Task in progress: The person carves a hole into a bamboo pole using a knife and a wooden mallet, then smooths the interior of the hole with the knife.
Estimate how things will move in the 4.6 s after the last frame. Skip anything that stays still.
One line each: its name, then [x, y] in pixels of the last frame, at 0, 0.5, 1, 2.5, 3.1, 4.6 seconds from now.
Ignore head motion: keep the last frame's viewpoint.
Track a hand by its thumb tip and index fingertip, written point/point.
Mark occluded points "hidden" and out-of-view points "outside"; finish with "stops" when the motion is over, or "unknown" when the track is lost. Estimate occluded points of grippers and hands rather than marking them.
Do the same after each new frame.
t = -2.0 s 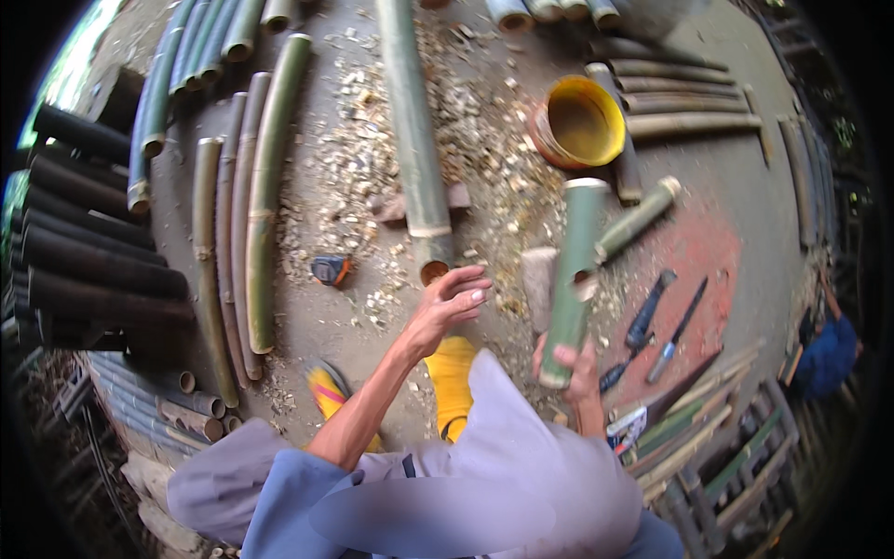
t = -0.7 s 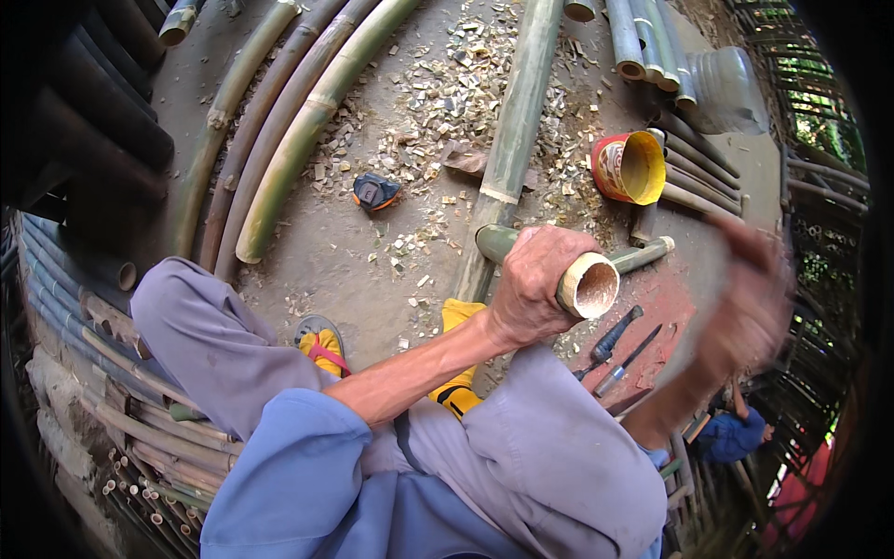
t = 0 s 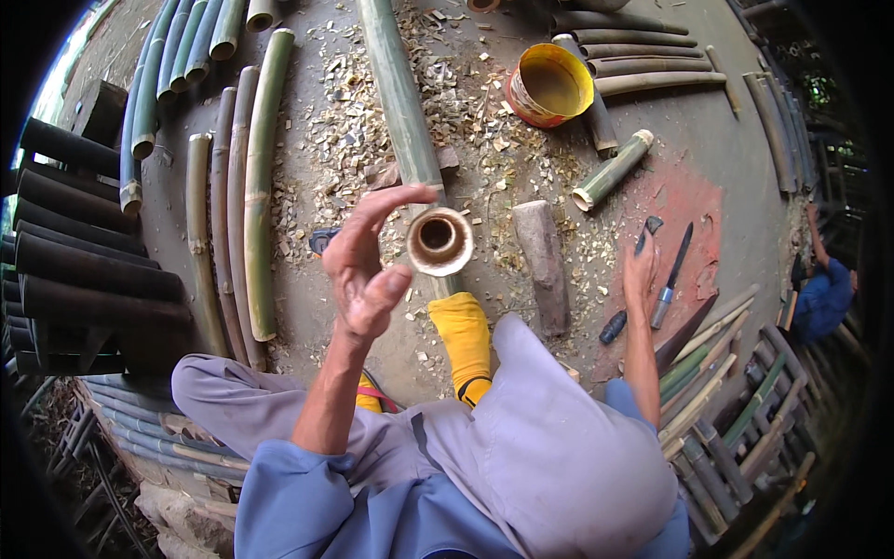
short green bamboo tube with a side hole: [440, 242] [384, 270] hidden [408, 313] stops
curved knife with a dark wrapped handle: [644, 249] [637, 253] [575, 116] [478, 295] [510, 270] [356, 282]
left hand: [408, 271]/[411, 191] [437, 231]/[444, 224] [431, 277]/[437, 281] [453, 258]/[467, 269] [470, 245]/[488, 245] [342, 299]/[342, 284]
right hand: [630, 239]/[647, 225] [629, 253]/[646, 254] [585, 130]/[587, 112] [481, 299]/[457, 264] [511, 256]/[471, 247] [379, 287]/[359, 267]

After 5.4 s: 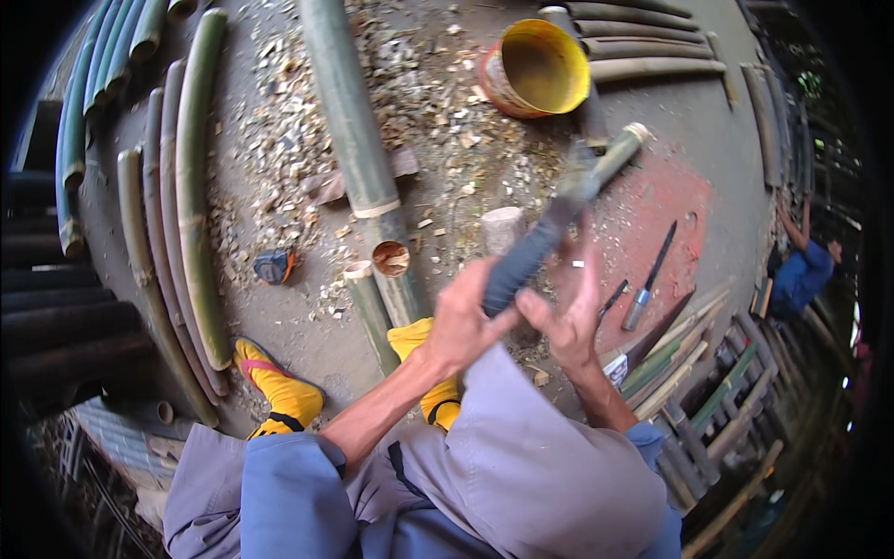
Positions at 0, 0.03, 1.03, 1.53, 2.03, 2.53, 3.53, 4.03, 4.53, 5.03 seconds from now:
short green bamboo tube with a side hole: [373, 316] [373, 316] [333, 252] [461, 298] [409, 303] [406, 332] [347, 355] [352, 349] stops
curved knife with a dark wrapped handle: [545, 238] [572, 250] [616, 255] [616, 255] [616, 255] [583, 270] [467, 318] [430, 268] [425, 257] [467, 230]
left hand: [508, 316]/[500, 271] [520, 326]/[521, 276] [265, 254]/[282, 199] [494, 385]/[475, 359] [475, 326]/[442, 299] [373, 374]/[334, 276] [428, 312]/[407, 297] [439, 248]/[466, 261] [418, 253]/[443, 245] [404, 250]/[427, 229]
right hand: [534, 287]/[579, 214] [546, 282]/[575, 222] [383, 375]/[362, 329] [411, 273]/[424, 231] [533, 305]/[541, 217] [608, 203]/[615, 164] [475, 324]/[474, 281] [468, 289]/[453, 247] [452, 269]/[438, 235] [436, 264]/[425, 237]

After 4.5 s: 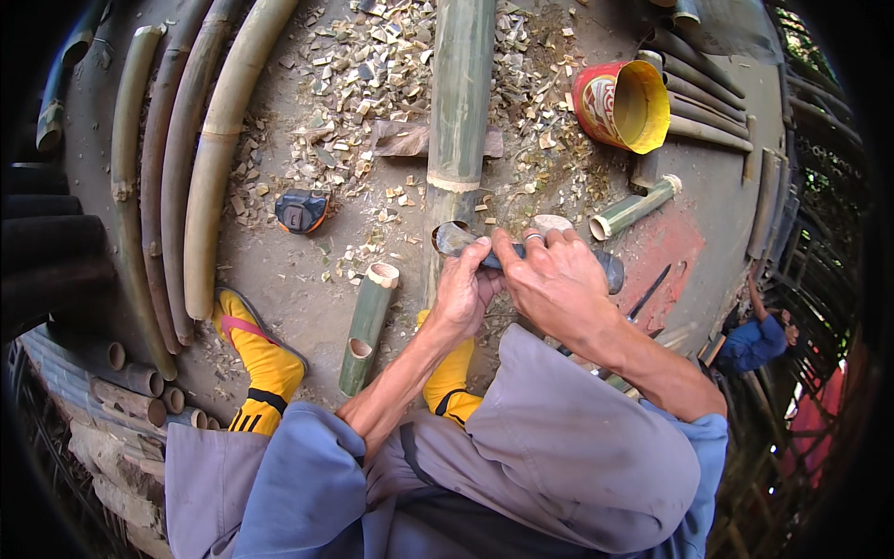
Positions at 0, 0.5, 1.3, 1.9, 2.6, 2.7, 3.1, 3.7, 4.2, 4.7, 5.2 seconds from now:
curved knife with a dark wrapped handle: [514, 254] [562, 240] [450, 310] [372, 242] [417, 200] [369, 245] [423, 342] [447, 194] [492, 263] [605, 282] [617, 269]
left hand: [481, 241]/[503, 238] [466, 233]/[490, 217] [432, 355]/[415, 326] [343, 266]/[330, 236] [358, 204]/[361, 188] [339, 265]/[329, 242] [429, 356]/[405, 326] [392, 175]/[395, 160] [472, 338]/[441, 278] [409, 288]/[373, 254] [388, 288]/[371, 245]
right hand: [520, 268]/[511, 230] [505, 259]/[499, 229] [435, 334]/[417, 317] [384, 261]/[366, 218] [398, 233]/[409, 194] [377, 268]/[377, 236] [427, 332]/[411, 330] [417, 208]/[433, 171] [473, 296]/[478, 230] [582, 279]/[596, 271] [602, 266]/[628, 266]

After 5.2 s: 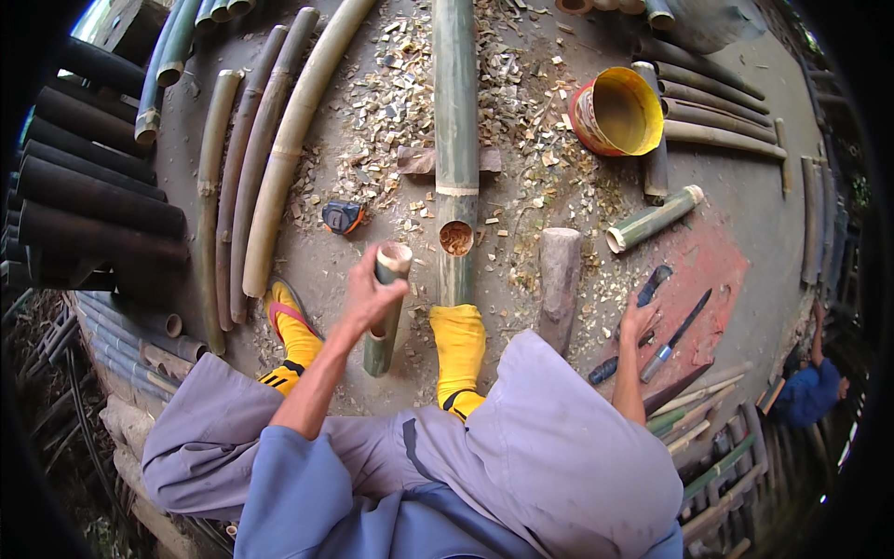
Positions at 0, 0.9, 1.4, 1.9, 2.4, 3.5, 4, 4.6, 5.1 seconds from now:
short green bamboo tube with a side hole: [386, 310] [467, 259] [455, 303] [448, 276] [363, 274] hidden hidden [289, 303] [331, 283]
curved knife with a dark wrapped handle: [648, 292] hidden hidden hidden hidden [648, 291] [638, 298] [582, 296] [546, 293]
left hand: [407, 281]/[398, 247] [511, 244]/[518, 187] [547, 364]/[536, 322] [533, 289]/[522, 249] [541, 301]/[523, 243] [502, 266]/[508, 270] [525, 297]/[525, 306] [363, 220]/[348, 205] [474, 275]/[439, 250]
right hand: [636, 293]/[664, 292] [463, 324]/[478, 283] [452, 309]/[465, 271] [491, 254]/[514, 208] [432, 252]/[427, 182] [632, 296]/[657, 291] [634, 295]/[637, 285] [570, 292]/[575, 278] [525, 309]/[531, 294]

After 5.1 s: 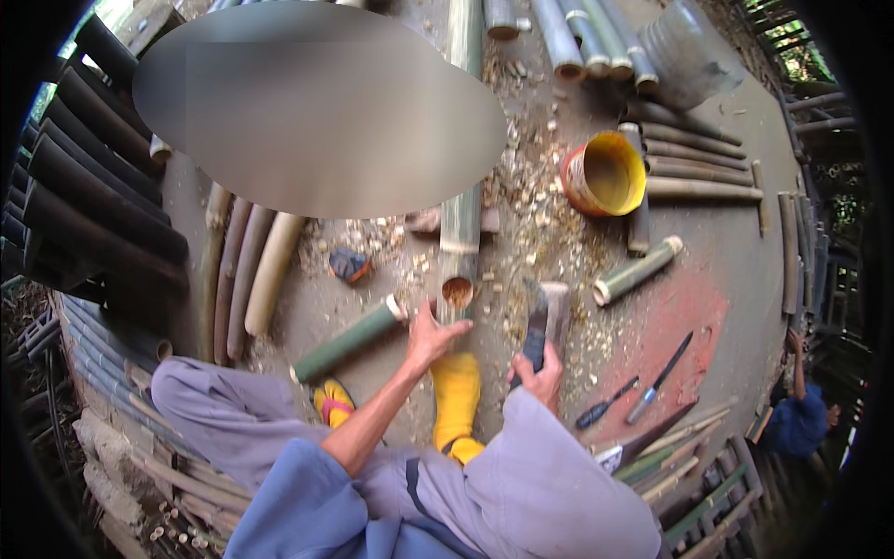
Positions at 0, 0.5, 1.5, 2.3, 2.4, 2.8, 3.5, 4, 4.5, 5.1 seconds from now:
curved knife with a dark wrapped handle: [534, 340] [481, 302] [534, 309] [536, 333] [534, 327] [526, 336] [513, 343] [520, 347] [445, 320] [379, 321]
left hand: [465, 325]/[431, 303] [468, 335]/[449, 309] [452, 339]/[431, 305] [447, 340]/[436, 298] [448, 340]/[436, 297] [452, 340]/[435, 290] [454, 340]/[439, 290] [450, 340]/[432, 292] [418, 365]/[412, 331] [362, 337]/[361, 313]
right hand: [514, 354]/[519, 341] [475, 304]/[482, 281] [519, 315]/[524, 309] [529, 334]/[523, 335] [529, 327]/[524, 325] [520, 337]/[517, 340] [506, 343]/[507, 342] [514, 344]/[512, 345] [447, 357]/[447, 314] [397, 334]/[382, 306]

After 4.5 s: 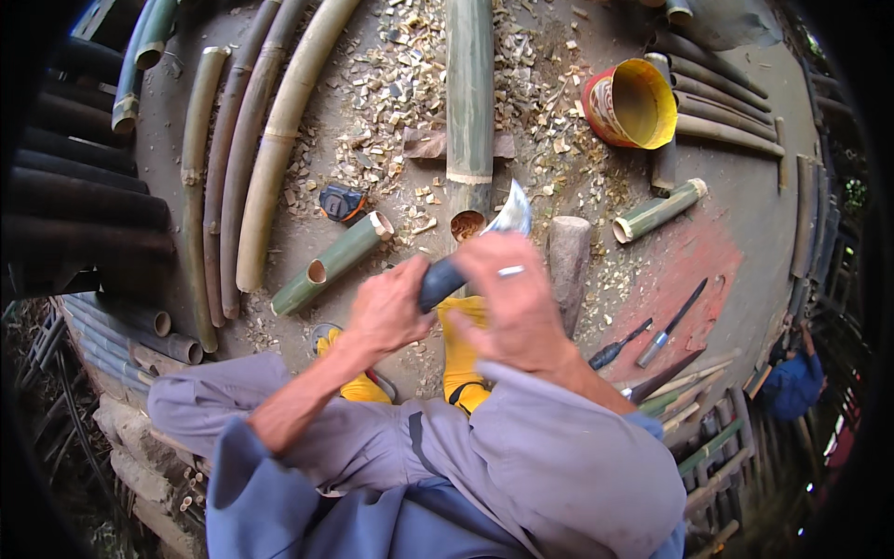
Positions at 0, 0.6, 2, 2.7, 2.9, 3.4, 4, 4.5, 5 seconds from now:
curved knife with a dark wrapped handle: [458, 266] [382, 267] [441, 166] [557, 282] [602, 293] [642, 284] [621, 297] [477, 324] [499, 316]
left hand: [428, 314]/[420, 277] [365, 286]/[362, 258] [411, 150]/[412, 144] [505, 338]/[503, 306] [450, 296]/[447, 277] [474, 224]/[468, 222] [463, 256]/[441, 227] [475, 256]/[459, 228] [480, 252]/[462, 227]
right hand: [463, 310]/[462, 263] [403, 280]/[384, 249] [438, 187]/[445, 156] [529, 288]/[537, 257] [600, 280]/[611, 272] [633, 284]/[652, 288] [623, 288]/[620, 282] [480, 295]/[473, 294] [490, 288]/[485, 288]

